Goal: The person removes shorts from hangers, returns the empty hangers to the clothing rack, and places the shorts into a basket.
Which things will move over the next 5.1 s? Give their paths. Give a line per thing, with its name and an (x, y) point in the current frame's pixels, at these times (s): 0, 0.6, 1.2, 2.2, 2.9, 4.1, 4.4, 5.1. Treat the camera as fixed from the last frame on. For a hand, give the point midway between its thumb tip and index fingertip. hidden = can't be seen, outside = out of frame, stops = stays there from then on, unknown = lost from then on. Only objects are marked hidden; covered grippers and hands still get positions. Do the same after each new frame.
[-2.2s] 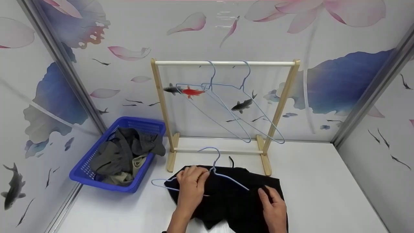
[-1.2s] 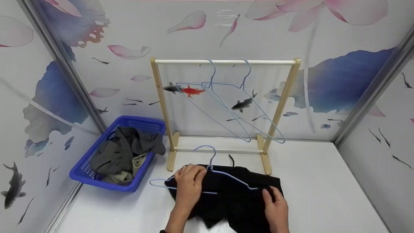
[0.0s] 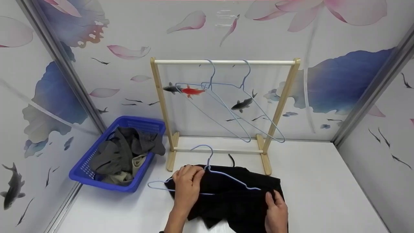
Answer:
light blue wire hanger: (206, 178) (203, 178) (205, 178) (206, 178) (208, 177) (213, 182) (215, 182) (220, 175)
left hand: (208, 171) (205, 171) (205, 171) (207, 172) (209, 172) (216, 174) (217, 174) (216, 168)
right hand: (270, 188) (273, 187) (274, 189) (276, 190) (269, 184) (257, 199) (258, 199) (266, 196)

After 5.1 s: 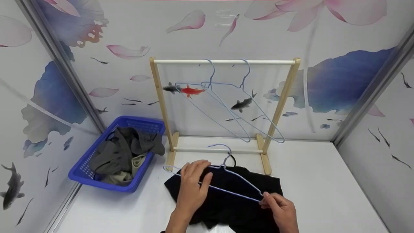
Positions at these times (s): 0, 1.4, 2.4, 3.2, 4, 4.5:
light blue wire hanger: (220, 175) (252, 162) (269, 160) (280, 158) (282, 148) (283, 140)
left hand: (215, 168) (210, 164) (212, 166) (222, 165) (233, 168) (237, 167)
right hand: (266, 196) (290, 193) (303, 199) (312, 200) (317, 188) (317, 180)

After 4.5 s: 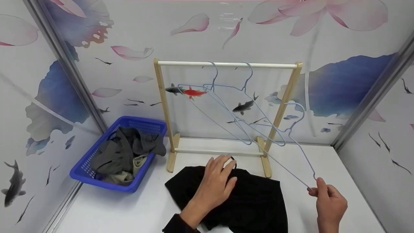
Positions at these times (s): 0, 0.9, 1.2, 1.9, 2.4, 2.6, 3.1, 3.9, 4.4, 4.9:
light blue wire hanger: (284, 142) (284, 124) (283, 119) (282, 107) (280, 105) (280, 105) (276, 108) stops
left hand: (238, 168) (242, 164) (240, 164) (237, 163) (237, 166) (237, 167) (236, 168) (231, 160) (226, 159) (222, 168)
right hand: (318, 183) (322, 164) unknown

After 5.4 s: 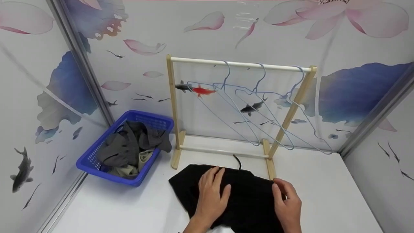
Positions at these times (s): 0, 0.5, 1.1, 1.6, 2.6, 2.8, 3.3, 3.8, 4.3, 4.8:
black shorts: (232, 199) (232, 199) (232, 199) (232, 199) (229, 200) (229, 200) (225, 199) (217, 198) (210, 197) (203, 195)
left hand: (231, 175) (236, 185) (242, 191) (243, 192) (241, 194) (241, 194) (231, 190) (213, 185) (205, 188) (201, 182)
right hand: (276, 180) (270, 184) (266, 186) (263, 186) (249, 190) (248, 190) (248, 189) (246, 190) (241, 193) (238, 193)

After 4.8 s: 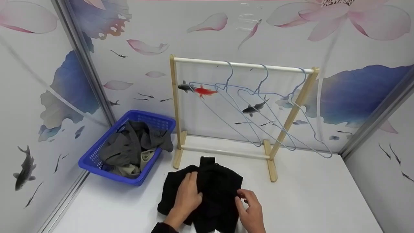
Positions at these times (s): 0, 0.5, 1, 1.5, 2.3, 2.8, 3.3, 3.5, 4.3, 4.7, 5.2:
black shorts: (204, 195) (200, 188) (195, 179) (187, 169) (172, 149) (158, 141) (145, 135) (139, 132) (129, 134) (129, 140) (129, 144)
left hand: (202, 182) (200, 177) (195, 170) (186, 161) (168, 143) (155, 135) (142, 128) (136, 125) (126, 125) (130, 131) (138, 138)
right hand: (240, 193) (236, 191) (234, 190) (232, 188) (228, 186) (226, 185) (224, 181) stops

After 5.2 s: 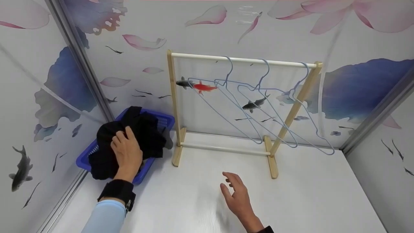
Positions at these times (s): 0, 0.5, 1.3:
left hand: (137, 136) (145, 141) (147, 149)

